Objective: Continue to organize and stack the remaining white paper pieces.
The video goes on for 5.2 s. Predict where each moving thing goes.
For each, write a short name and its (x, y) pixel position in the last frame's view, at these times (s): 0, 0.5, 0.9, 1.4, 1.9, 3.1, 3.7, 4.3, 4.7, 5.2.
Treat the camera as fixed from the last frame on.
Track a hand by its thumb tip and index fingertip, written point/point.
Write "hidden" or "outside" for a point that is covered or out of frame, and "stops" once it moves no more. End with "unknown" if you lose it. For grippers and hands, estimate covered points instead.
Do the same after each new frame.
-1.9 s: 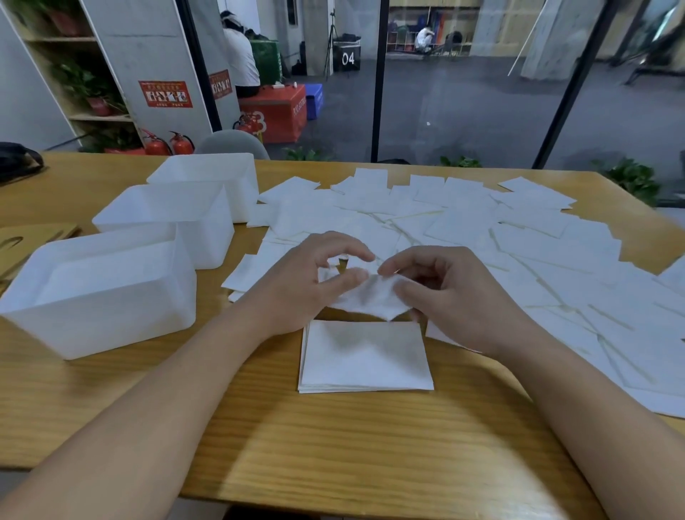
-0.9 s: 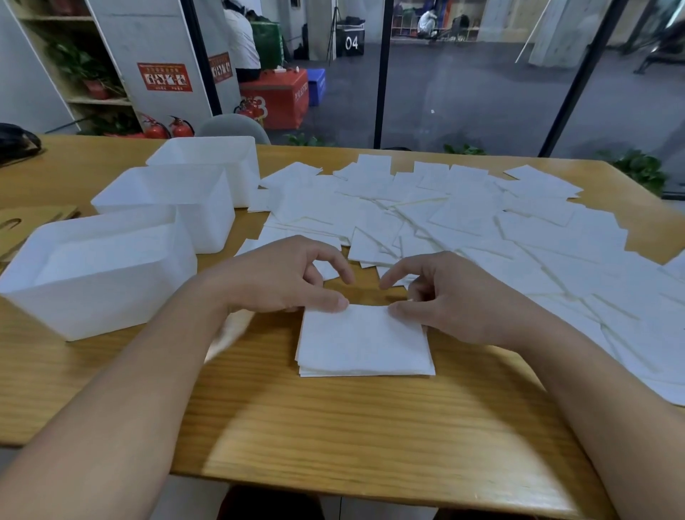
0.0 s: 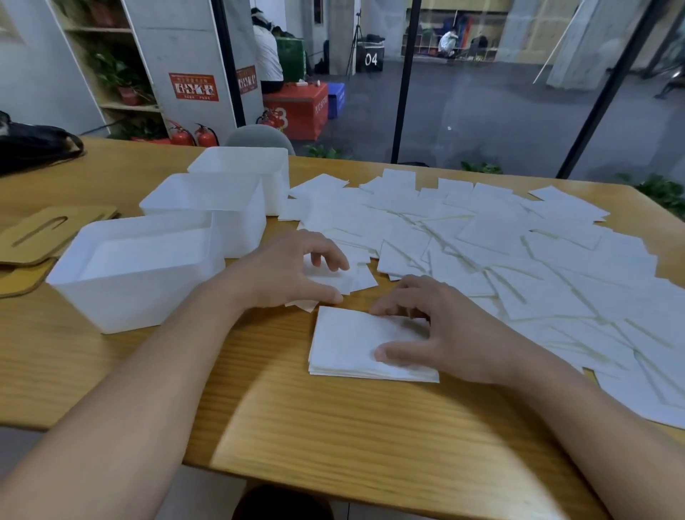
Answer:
white paper piece: (330, 281) (336, 281) (387, 274) (380, 292) (386, 311) (372, 348) stops
white paper piece: hidden hidden hidden hidden hidden (340, 282) (337, 276) (333, 285) (347, 280) (353, 278)
left hand: (344, 296)/(346, 268) (349, 281)/(348, 287) (386, 281)/(388, 287) (368, 258)/(378, 251) (366, 276)/(367, 274) (332, 293)/(333, 270) (310, 288)/(335, 270) (318, 271)/(334, 269) (333, 284)/(331, 277) (339, 270)/(344, 274)
right hand: (378, 353)/(375, 319) (375, 354)/(373, 323) (409, 262)/(401, 251) (421, 284)/(405, 262) (423, 293)/(407, 280) (387, 354)/(379, 326) (389, 353)/(383, 327) (392, 351)/(385, 326) (392, 350)/(385, 326) (397, 318)/(392, 300)

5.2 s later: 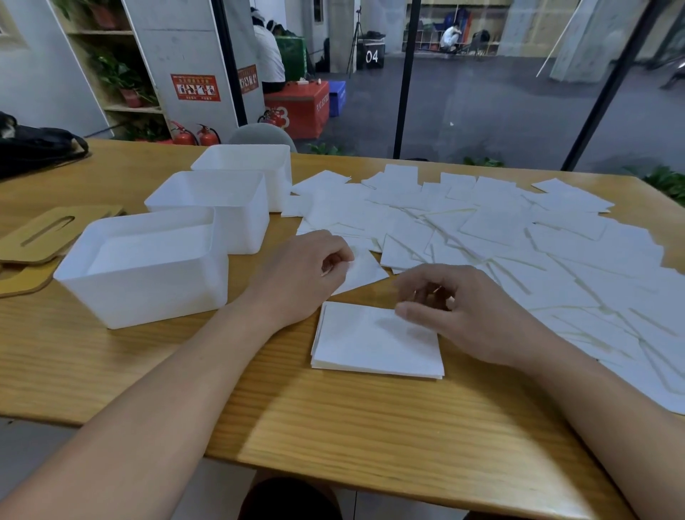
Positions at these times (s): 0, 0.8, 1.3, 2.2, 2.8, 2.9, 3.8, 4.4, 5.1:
white paper piece: (356, 271) (395, 289) (378, 319) (377, 338) (377, 338) (377, 338) hidden hidden hidden
white paper piece: hidden hidden (363, 269) (360, 272) (387, 281) (399, 288) (382, 311) (381, 338) (381, 338)
white paper piece: hidden hidden hidden hidden hidden hidden hidden (337, 269) (351, 265)
left hand: (342, 263)/(347, 267) (377, 269)/(385, 255) (369, 284)/(381, 258) (354, 280)/(352, 277) (377, 284)/(383, 283) (385, 295)/(393, 293) (370, 269)/(379, 248) (352, 283)/(355, 268) (361, 271)/(361, 275)
right hand: (400, 309)/(395, 292) (426, 269)/(419, 240) (422, 286)/(413, 282) (405, 313)/(405, 307) (428, 248)/(414, 263) (428, 247)/(415, 255) (419, 286)/(411, 276) (412, 319)/(411, 300) (405, 301)/(405, 289)

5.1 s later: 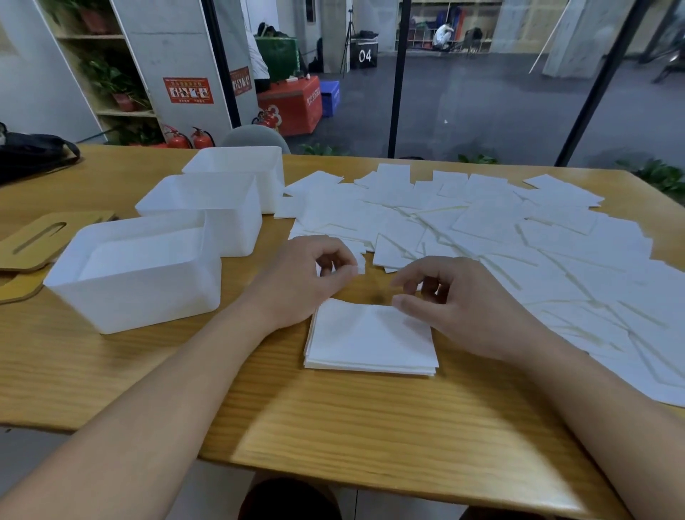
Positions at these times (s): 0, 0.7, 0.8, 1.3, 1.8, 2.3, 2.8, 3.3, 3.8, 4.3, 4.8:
stack of white paper pieces: (370, 341) (370, 341) (370, 341) (370, 341) (370, 341) (368, 336) (368, 326) (375, 327) stops
white paper piece: (342, 265) (379, 275) (391, 276) (389, 286) (373, 326) (369, 324) (371, 317) (376, 319) (376, 319) hidden hidden
white paper piece: hidden hidden hidden hidden hidden (339, 251) (346, 250) (384, 265) (400, 267) (388, 278) (376, 316)
left hand: (352, 270)/(353, 274) (363, 255)/(368, 258) (359, 255)/(364, 258) (366, 254)/(373, 242) (355, 296)/(362, 283) (337, 263)/(336, 255) (325, 245)/(329, 261) (379, 266)/(381, 274) (373, 254)/(383, 239) (369, 240)/(375, 226) (360, 279)/(361, 269)
right hand: (396, 299)/(396, 288) (400, 263)/(394, 264) (404, 266)/(413, 263) (407, 270)/(412, 263) (397, 311)/(400, 294) (381, 378)/(368, 299) (375, 358)/(365, 290) (406, 251)/(403, 238) (437, 252)/(410, 243) (433, 252)/(408, 246) (410, 292)/(403, 283)

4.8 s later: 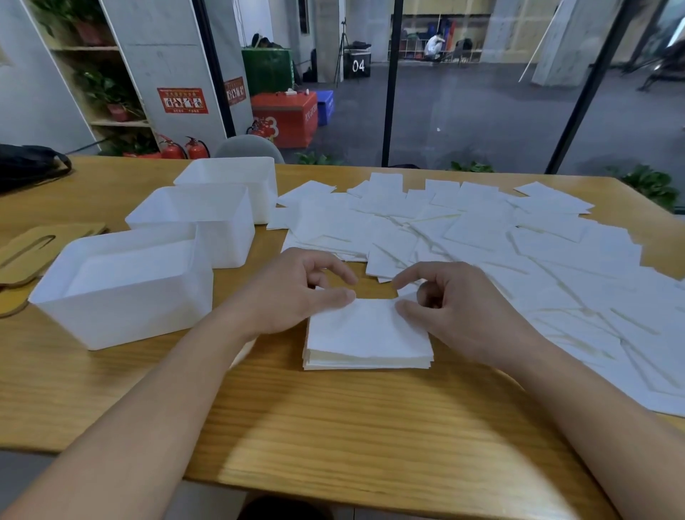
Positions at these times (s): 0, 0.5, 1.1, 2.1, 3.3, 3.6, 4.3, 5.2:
stack of white paper pieces: (368, 345) (368, 345) (368, 345) (368, 345) (368, 345) (368, 345) (361, 354) (373, 369)
white paper piece: hidden (389, 260) (384, 260) (377, 256) (361, 308) (360, 325) hidden hidden
left hand: (353, 290)/(354, 280) (349, 287)/(344, 282) (350, 293)/(346, 293) (347, 291)/(344, 290) (349, 282)/(358, 257) (343, 294)/(343, 275) (352, 337)/(345, 300) (358, 328)/(328, 261)
right hand: (403, 303)/(396, 294) (401, 281)/(400, 276) (394, 262)/(398, 275) (381, 264)/(380, 275) (385, 283)/(387, 268) (388, 296)/(392, 279) (374, 338)/(377, 301) (386, 322)/(397, 269)

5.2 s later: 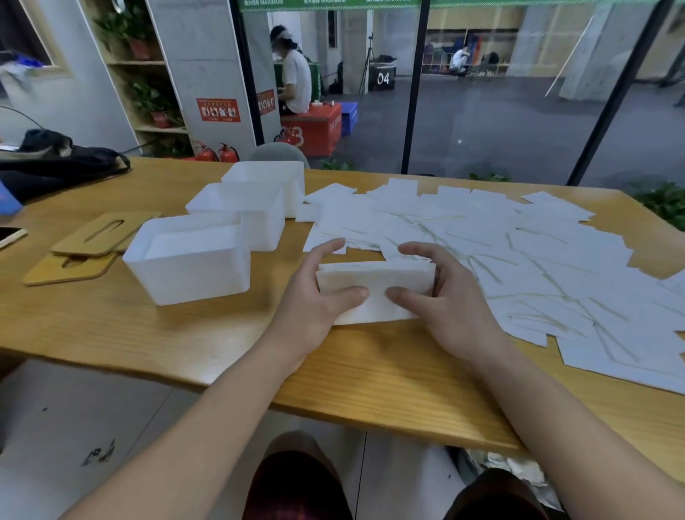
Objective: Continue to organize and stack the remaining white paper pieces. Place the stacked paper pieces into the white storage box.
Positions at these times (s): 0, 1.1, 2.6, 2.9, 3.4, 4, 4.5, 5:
stack of white paper pieces: (376, 292) (377, 301) (356, 307) (333, 297) (211, 249) (187, 239) (193, 236) (193, 236)
left hand: (368, 294)/(348, 241) (357, 304)/(335, 238) (321, 296)/(313, 284) (292, 304)/(302, 294) (179, 251)/(190, 240) (152, 230)/(168, 238) (174, 231)/(177, 238) (344, 247)/(350, 250)
right hand: (391, 290)/(402, 249) (391, 269)/(403, 242) (400, 310)/(412, 310) (379, 299)/(389, 298) (266, 246)/(261, 229) (217, 232)/(219, 226) (215, 230)/(221, 207) (350, 256)/(344, 240)

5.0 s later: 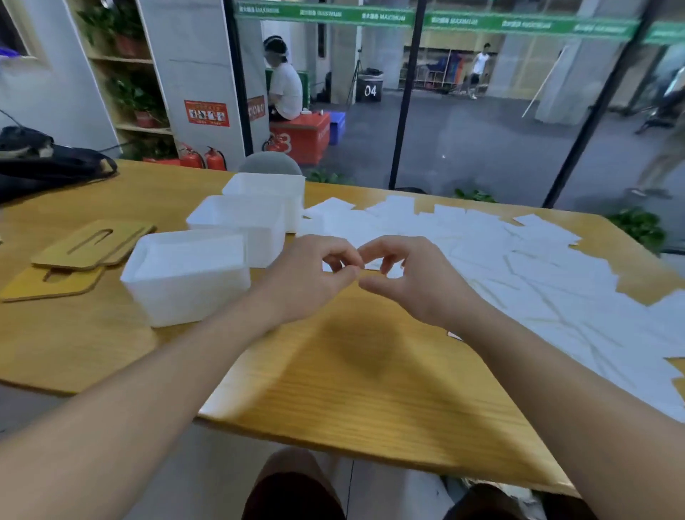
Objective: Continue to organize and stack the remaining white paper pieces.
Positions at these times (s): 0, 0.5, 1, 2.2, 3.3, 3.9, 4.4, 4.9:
white paper piece: hidden (425, 294) (418, 290) (372, 316) (377, 334) stops
white paper piece: hidden hidden hidden (386, 265) (405, 283) (388, 314) (377, 317) (375, 315)
left hand: (356, 271)/(362, 274) (390, 276)/(394, 265) (405, 273)/(403, 277) (382, 276)/(385, 266) (402, 255)/(391, 240) (379, 290)/(383, 263) (370, 292)/(368, 269) (347, 265)/(346, 272)
right hand: (362, 281)/(357, 264) (412, 288)/(417, 279) (419, 282)/(420, 281) (376, 308)/(376, 310) (416, 274)/(430, 238) (409, 291)/(412, 272) (402, 309)/(407, 291) (391, 310)/(395, 303)

